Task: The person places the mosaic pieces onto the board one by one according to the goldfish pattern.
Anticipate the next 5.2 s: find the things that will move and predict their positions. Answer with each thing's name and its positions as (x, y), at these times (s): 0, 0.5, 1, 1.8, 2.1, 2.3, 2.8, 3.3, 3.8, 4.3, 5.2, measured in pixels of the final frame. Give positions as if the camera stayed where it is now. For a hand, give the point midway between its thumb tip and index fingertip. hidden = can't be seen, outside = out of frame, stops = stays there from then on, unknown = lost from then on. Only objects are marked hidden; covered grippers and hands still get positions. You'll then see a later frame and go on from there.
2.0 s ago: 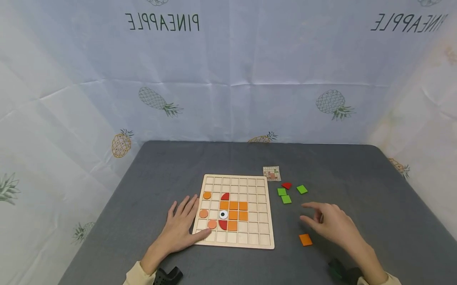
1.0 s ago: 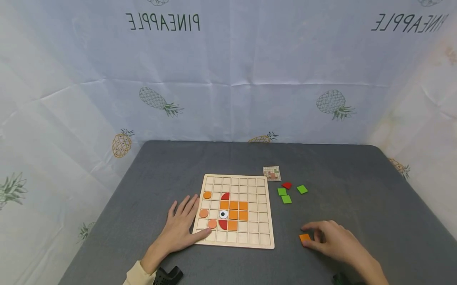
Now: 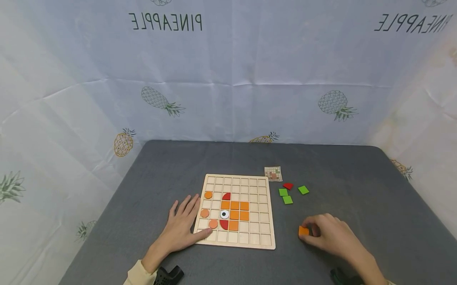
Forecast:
orange square tile: (304, 231) (295, 223) (279, 214) (253, 215) (248, 219) (246, 219) (244, 223) stops
right hand: (301, 239) (291, 229) (277, 221) (252, 220) (247, 225) (245, 225) (243, 230) stops

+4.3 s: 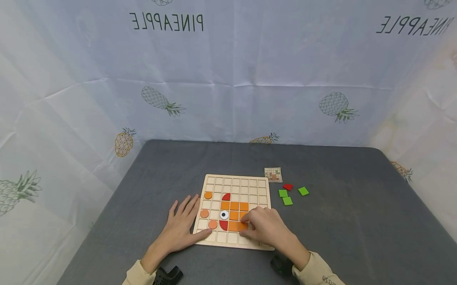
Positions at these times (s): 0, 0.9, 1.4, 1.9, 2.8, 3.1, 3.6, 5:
red quarter-circle tile: (288, 187) (288, 187) (288, 187) (288, 187) (288, 187) (288, 188) (289, 189) (292, 195)
right hand: (240, 233) (241, 233) (241, 233) (257, 212) (289, 189) (290, 192) (291, 192) (293, 200)

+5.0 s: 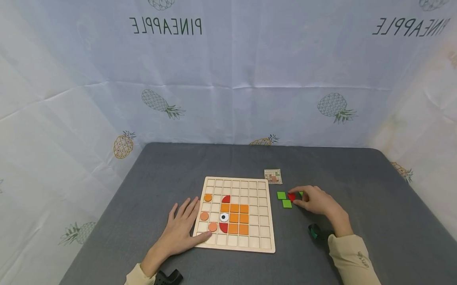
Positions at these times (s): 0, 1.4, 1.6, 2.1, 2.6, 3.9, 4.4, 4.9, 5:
red quarter-circle tile: (291, 196) (290, 194) (288, 193) (282, 196) (278, 198) (254, 229) stops
right hand: (293, 201) (288, 199) (286, 199) (280, 201) (275, 204) (252, 234) stops

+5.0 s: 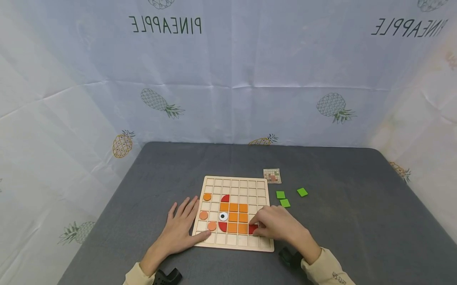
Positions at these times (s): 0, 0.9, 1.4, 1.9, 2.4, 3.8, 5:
right hand: (251, 234) (250, 235) (251, 235) (249, 233) (259, 218) (287, 209) (279, 206)

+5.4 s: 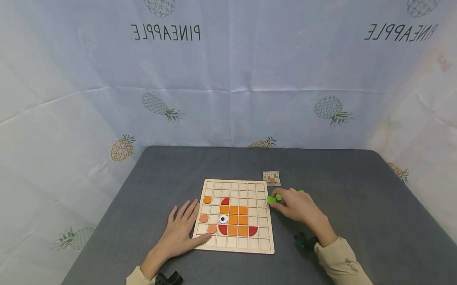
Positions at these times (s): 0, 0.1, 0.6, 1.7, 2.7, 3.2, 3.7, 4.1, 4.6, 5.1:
green square tile: (271, 199) (269, 199) (258, 198) (252, 200) stops
right hand: (272, 206) (269, 205) (259, 203) (253, 206) (255, 202) (267, 195) (277, 199) (278, 200) (278, 199) (273, 199)

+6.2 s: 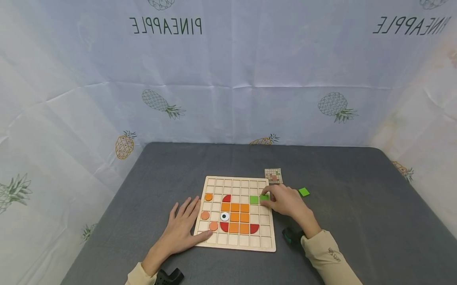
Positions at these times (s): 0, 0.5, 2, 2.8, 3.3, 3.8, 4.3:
right hand: (262, 203) (261, 204) (264, 202) (290, 191) (305, 192) stops

